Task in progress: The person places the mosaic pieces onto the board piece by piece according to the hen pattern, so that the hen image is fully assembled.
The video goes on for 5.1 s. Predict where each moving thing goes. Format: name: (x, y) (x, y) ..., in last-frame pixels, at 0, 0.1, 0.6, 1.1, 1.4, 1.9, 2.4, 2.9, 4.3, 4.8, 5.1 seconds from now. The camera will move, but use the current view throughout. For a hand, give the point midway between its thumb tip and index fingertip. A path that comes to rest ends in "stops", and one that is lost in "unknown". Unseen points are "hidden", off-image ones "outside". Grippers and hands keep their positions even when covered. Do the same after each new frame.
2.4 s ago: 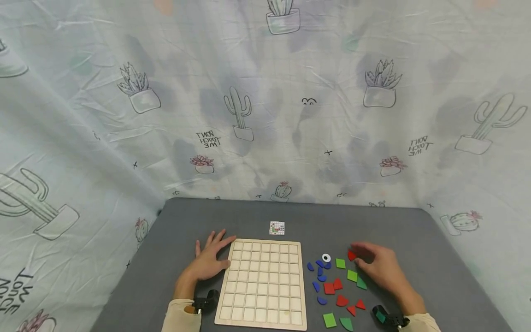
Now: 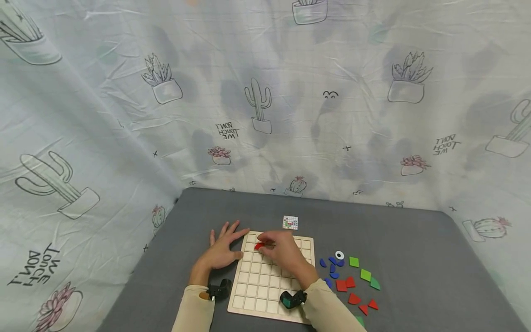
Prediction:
white round eye piece: (339, 255) (339, 255) (339, 255) (339, 255) (339, 255) (339, 255) (339, 255) (339, 255) (331, 253) (294, 252) (275, 252)
right hand: (254, 246) (254, 248) (253, 247) (254, 247) (259, 248) (309, 252) (343, 254) (338, 256) (330, 254) (292, 252) (271, 254)

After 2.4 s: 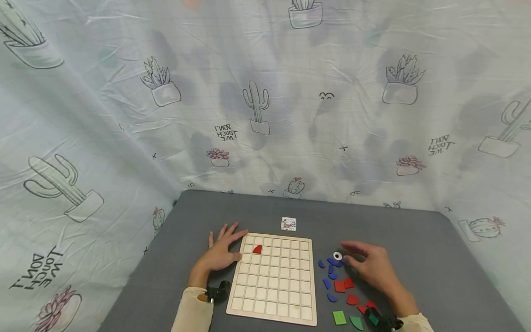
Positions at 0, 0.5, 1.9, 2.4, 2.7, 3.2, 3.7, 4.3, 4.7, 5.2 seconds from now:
white round eye piece: (338, 255) (337, 255) (329, 253) (292, 252) (273, 253) (255, 257) stops
right hand: (341, 254) (337, 255) (328, 254) (290, 252) (270, 254) (250, 257) (248, 260) (248, 263) (273, 270) (337, 286)

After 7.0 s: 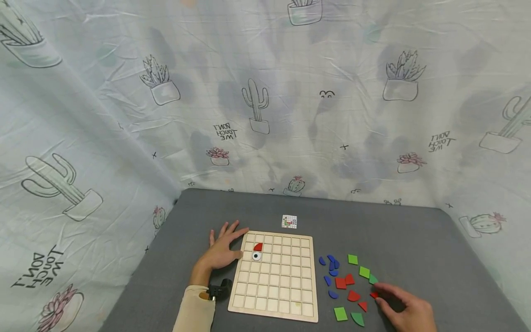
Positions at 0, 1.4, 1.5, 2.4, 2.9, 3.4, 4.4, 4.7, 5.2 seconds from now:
red triangle piece: (374, 295) (287, 249) (280, 247) (249, 254) stops
right hand: (376, 298) (285, 249) (277, 248) (241, 256) (238, 258) (242, 258) (351, 275) (364, 276) (364, 274)

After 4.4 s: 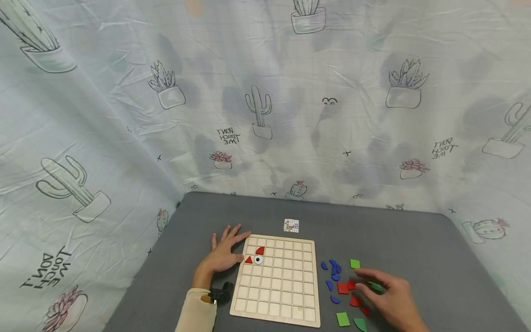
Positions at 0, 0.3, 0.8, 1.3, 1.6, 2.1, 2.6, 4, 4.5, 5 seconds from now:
light green square piece: (367, 278) (367, 278) (367, 277) (361, 274) (337, 273) (288, 273) (263, 270) (256, 271) stops
right hand: (353, 281) (367, 282) (367, 280) (362, 278) (336, 275) (288, 275) (261, 272) (260, 273) (293, 281) (338, 273)

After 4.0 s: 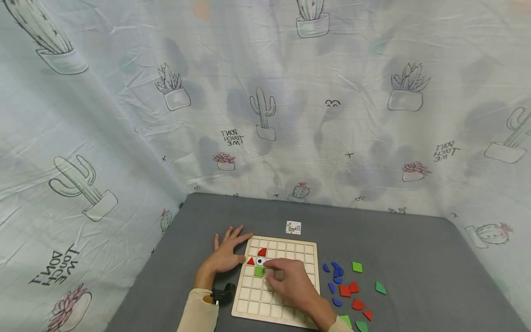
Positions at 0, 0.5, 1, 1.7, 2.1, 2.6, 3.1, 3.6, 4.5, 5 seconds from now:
light green square piece: (358, 267) (358, 267) (358, 267) (358, 267) (358, 267) (356, 266) (322, 275) (280, 279) (259, 281) (258, 281)
right hand: (262, 274) (295, 282) (340, 274) (357, 264) (358, 269) (357, 268) (322, 277) (280, 281) (255, 284) (254, 284)

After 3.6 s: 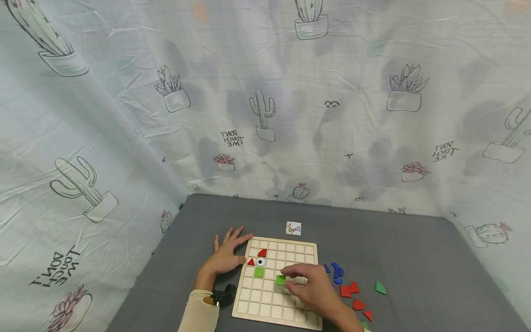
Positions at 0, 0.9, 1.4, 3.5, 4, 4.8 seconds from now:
light green square piece: (280, 279) (259, 282) stops
dark green quarter-circle piece: (362, 326) (362, 326) (362, 326) (362, 326) (363, 325) (325, 304)
right hand: (280, 282) (255, 285) (254, 285) unknown

